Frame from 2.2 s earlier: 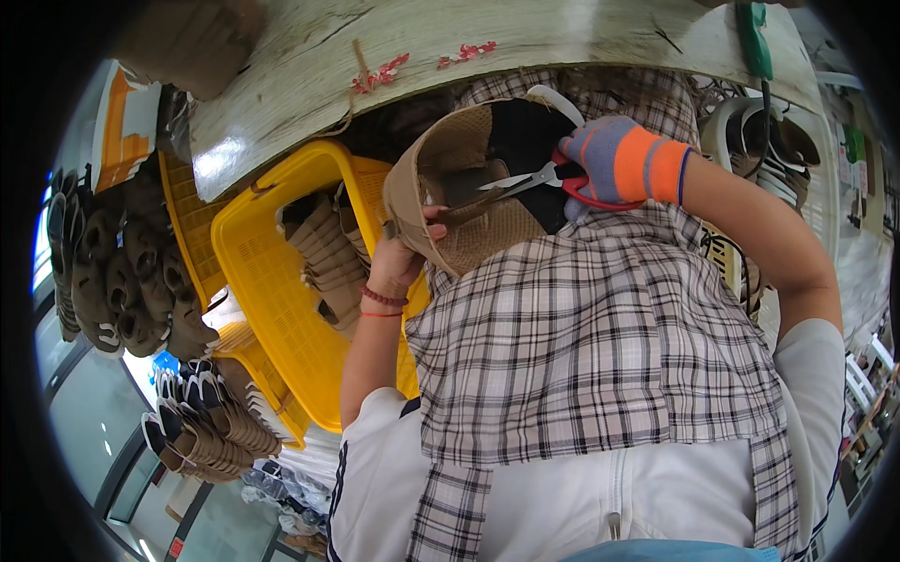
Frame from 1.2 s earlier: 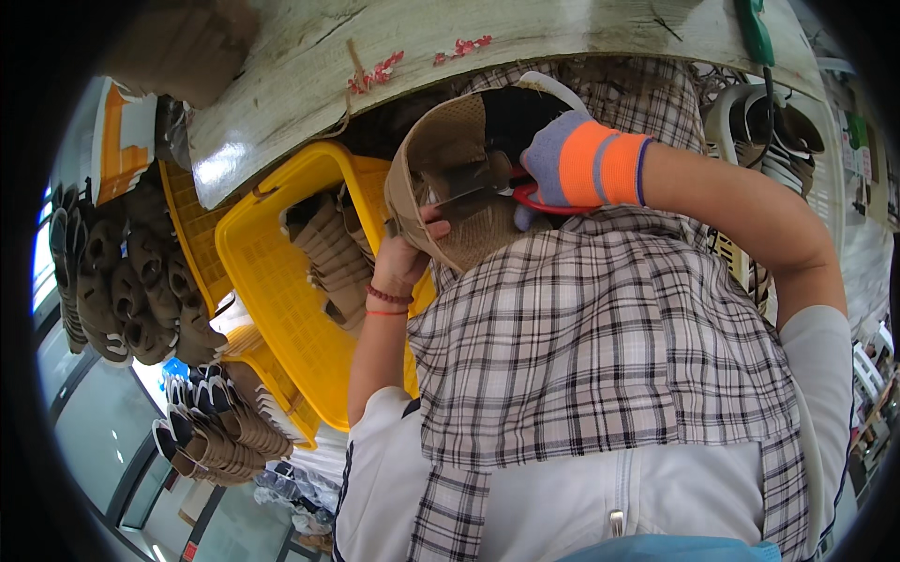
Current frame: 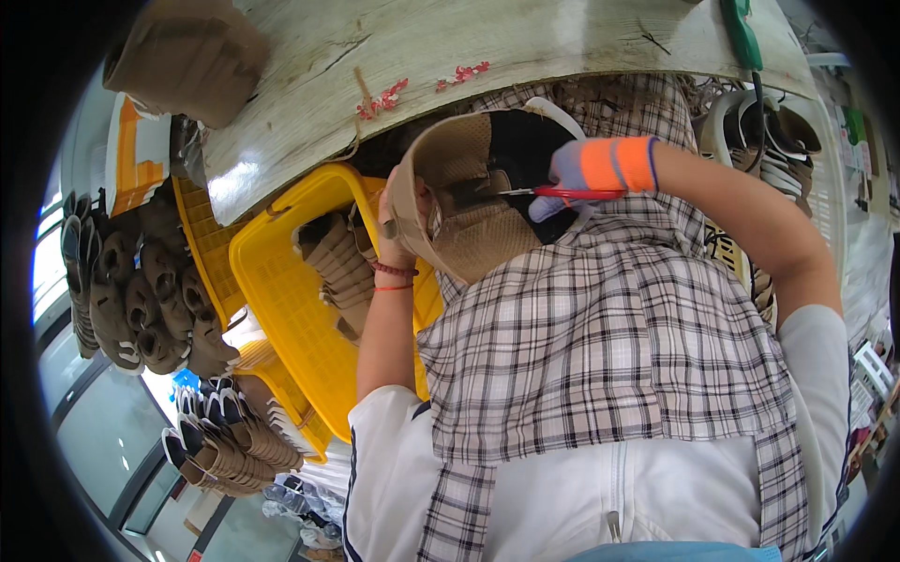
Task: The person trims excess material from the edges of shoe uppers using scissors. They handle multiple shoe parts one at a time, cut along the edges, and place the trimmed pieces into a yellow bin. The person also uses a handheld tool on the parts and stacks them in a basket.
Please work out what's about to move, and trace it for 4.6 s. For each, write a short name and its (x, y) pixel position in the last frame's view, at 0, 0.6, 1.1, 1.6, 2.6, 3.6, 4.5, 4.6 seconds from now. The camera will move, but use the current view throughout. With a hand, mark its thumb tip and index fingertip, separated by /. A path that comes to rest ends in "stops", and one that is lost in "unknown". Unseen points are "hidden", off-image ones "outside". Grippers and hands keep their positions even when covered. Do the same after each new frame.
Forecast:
red-handled scissors: (541, 191) (550, 165) (556, 160) (561, 161) (595, 143) (768, 37) (779, 45) (779, 45)
single brown shoe upper: (475, 194) (465, 171) (461, 171) (465, 174) hidden hidden hidden hidden
left hand: (405, 182)/(414, 172) (422, 154)/(421, 139) (423, 157)/(412, 136) (428, 157)/(419, 131) unknown
right hand: (539, 216)/(583, 200) (555, 148)/(580, 204) (562, 143)/(585, 200) (560, 164)/(589, 196) (602, 142)/(584, 191) (767, 42)/(775, 56) outside outside

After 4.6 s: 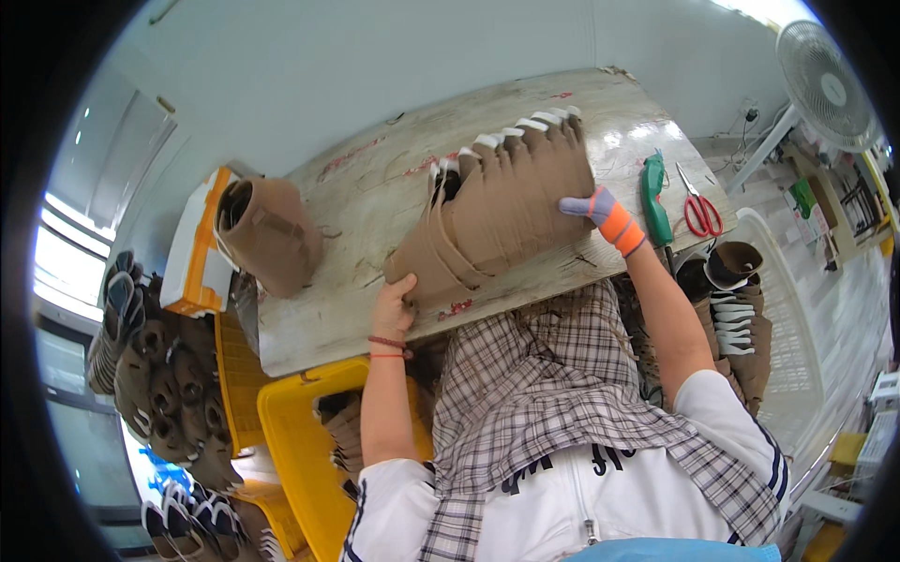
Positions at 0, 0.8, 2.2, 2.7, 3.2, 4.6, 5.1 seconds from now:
stack of brown shoe uppers: (495, 211) (509, 200) (472, 216) (472, 216) (472, 216) (472, 216) (462, 221)
stack of brown shoe uppers: (270, 235) (270, 235) (270, 253) (265, 303) (262, 396) (528, 397) (528, 397)
left hand: (409, 274)/(413, 260) (456, 213)/(502, 200) (284, 204)/(261, 223) (279, 373)/(271, 367) (230, 462)/(224, 444) (313, 405)/(325, 397) (365, 235)/(373, 221)
right hand: (557, 202)/(557, 190) (555, 214)/(556, 199) (528, 180)/(523, 169) (315, 234)/(318, 240) (254, 356)/(248, 302) (687, 284)/(676, 289) (536, 183)/(532, 167)

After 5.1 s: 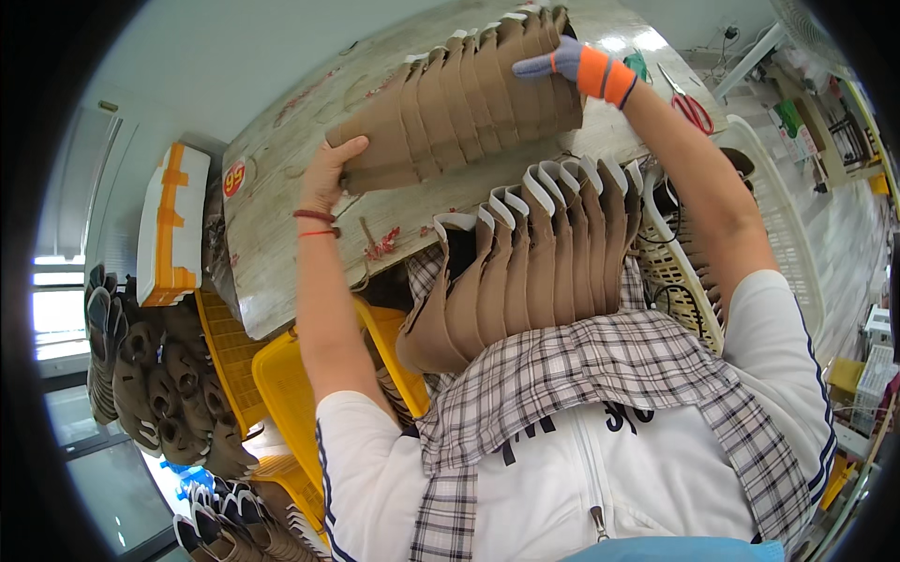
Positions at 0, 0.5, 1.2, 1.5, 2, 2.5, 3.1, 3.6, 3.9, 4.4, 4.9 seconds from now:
stack of brown shoe uppers: (453, 110) (460, 166) (444, 182) (431, 174) (358, 176) (323, 195) (490, 175) stops
left hand: (361, 133)/(367, 123) (348, 247)/(335, 205) (309, 276)/(330, 261) (283, 279)/(311, 270) (247, 321)/(259, 317) (209, 394)/(224, 386) (184, 268)/(181, 255) (143, 215)/(168, 203) (274, 202)/(275, 166) (625, 306)/(643, 240) (563, 261)/(560, 258)
right hand: (521, 72)/(516, 61) (537, 110)/(524, 93) (718, 172)/(713, 204) (699, 240)/(693, 257) (592, 286)/(594, 280) (556, 280)/(554, 285) (605, 292)/(603, 292) (581, 312)/(579, 304) (643, 291)/(635, 277) (664, 273)/(642, 264) (597, 275)/(585, 256)

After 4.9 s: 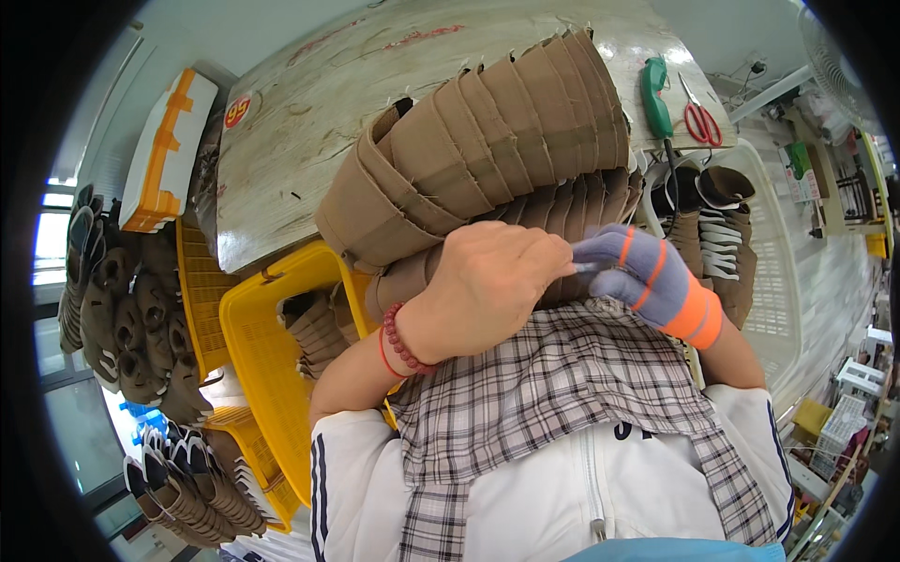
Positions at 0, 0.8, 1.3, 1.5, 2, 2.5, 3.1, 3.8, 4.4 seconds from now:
stack of brown shoe uppers: (541, 225) (516, 257) (530, 256) (529, 264) (513, 252) stops
white plastic tying string: (582, 267) hidden hidden hidden (376, 290) (346, 316) hidden hidden hidden
left hand: (552, 268)/(548, 263) (435, 284)/(449, 268) (509, 236)/(526, 229) (511, 237)/(528, 231) (357, 300)/(369, 288) (271, 281)/(269, 272) (393, 195)/(415, 176) (445, 152)/(465, 144) (325, 234)/(341, 224)
right hand: (591, 289)/(577, 263) (585, 240)/(584, 237) (597, 251)/(596, 249) (600, 255)/(599, 252) (612, 262)/(608, 259) (683, 282)/(665, 277) (559, 142)/(529, 127) (546, 144)/(522, 133) (551, 103)/(527, 95)

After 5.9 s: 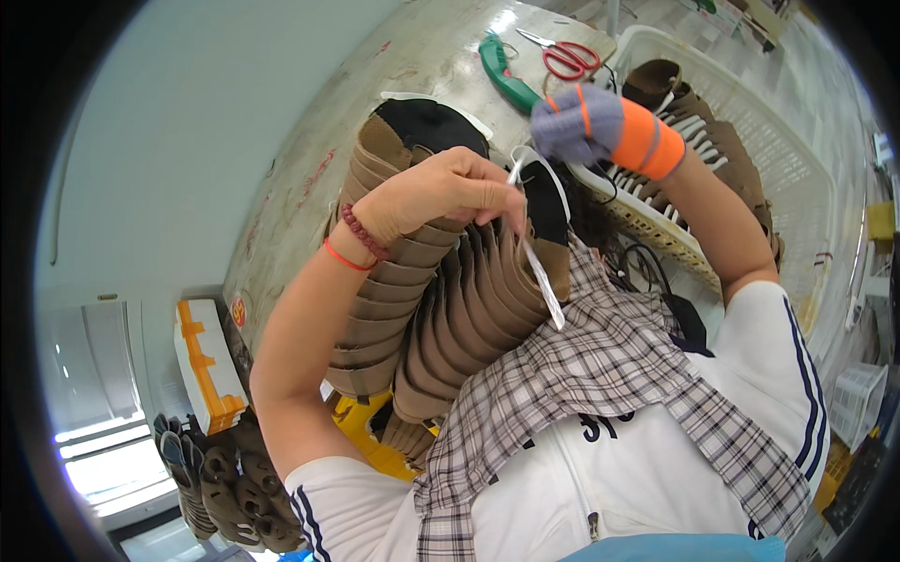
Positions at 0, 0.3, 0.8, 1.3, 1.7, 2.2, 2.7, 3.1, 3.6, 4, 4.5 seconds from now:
white plastic tying string: (526, 232) (563, 205) (520, 179) (516, 211) (517, 268) (509, 279) (545, 221) (551, 222) (518, 237) (508, 244) (523, 239)
left hand: (506, 214)/(513, 228) (505, 199)/(509, 192) (475, 225)/(466, 222) (494, 196)/(505, 227) (429, 328)/(434, 358) (355, 402)/(394, 406) (494, 254)/(490, 248) (519, 262)/(522, 257) (491, 271)/(492, 266) (493, 259)/(477, 252) (497, 279)/(498, 265)
right hand: (533, 128)/(538, 147) (509, 177)/(474, 146) (538, 162)/(546, 165) (525, 143)/(519, 164) (507, 184)/(523, 191) (500, 182)/(520, 202) (587, 143)/(583, 178) (596, 161)/(589, 192) (572, 176)/(568, 158) (514, 273)/(504, 254) (517, 271)/(516, 266)

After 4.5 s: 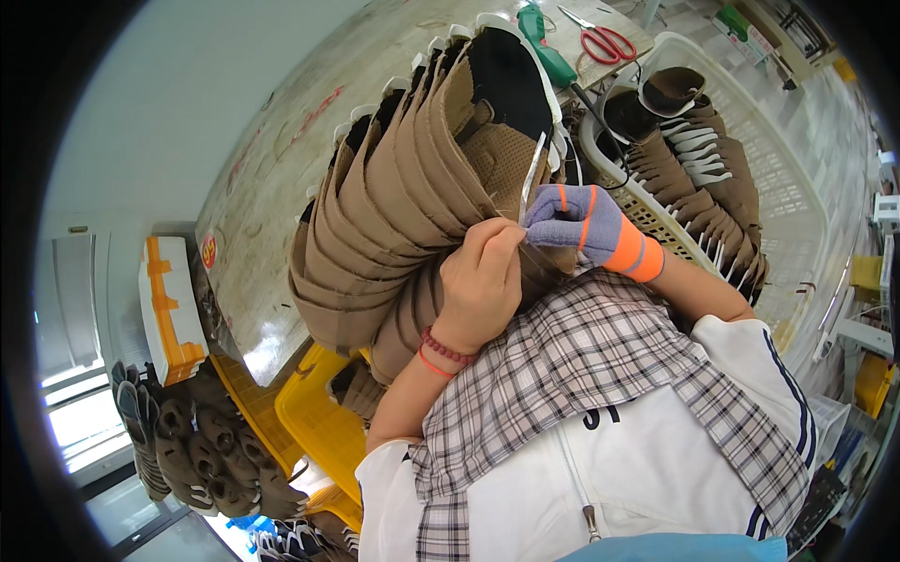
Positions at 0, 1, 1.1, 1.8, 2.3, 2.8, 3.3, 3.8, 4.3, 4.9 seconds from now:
red-handled scissors: (598, 38) (598, 38) (598, 38) (629, 52) (591, 212) (728, 77) (595, 18) hidden hidden hidden
stack of brown shoe uppers: (408, 197) (408, 197) (408, 197) (408, 197) (408, 197) (408, 197) (408, 197) (408, 197) (404, 197) (262, 285)
stack of brown shoe uppers: (419, 312) (419, 312) (419, 312) (419, 312) (419, 312) (419, 312) (419, 312) (419, 312) (395, 342) (288, 495)
white plastic tying string: (526, 208) (517, 224) (517, 226) (569, 195) (516, 214) (532, 198) (538, 213) (538, 213) (538, 205) (308, 331)
left hand: (512, 238)/(520, 223) (485, 285)/(486, 280) (483, 290)/(483, 286) (553, 192)/(573, 156) outside (648, 56)/(651, 76) (272, 83)/(279, 52) (360, 400)/(368, 386) (392, 350)/(401, 321) (319, 423)/(310, 388)
right hand: (534, 235)/(531, 230) (543, 126)/(557, 120) (551, 112)/(560, 106) (624, 50)/(626, 54) (585, 266)/(588, 202) (696, 99)/(677, 55) (590, 20)/(606, 20) (581, 23)/(598, 19) (589, 192)/(579, 171) (432, 249)/(399, 179)

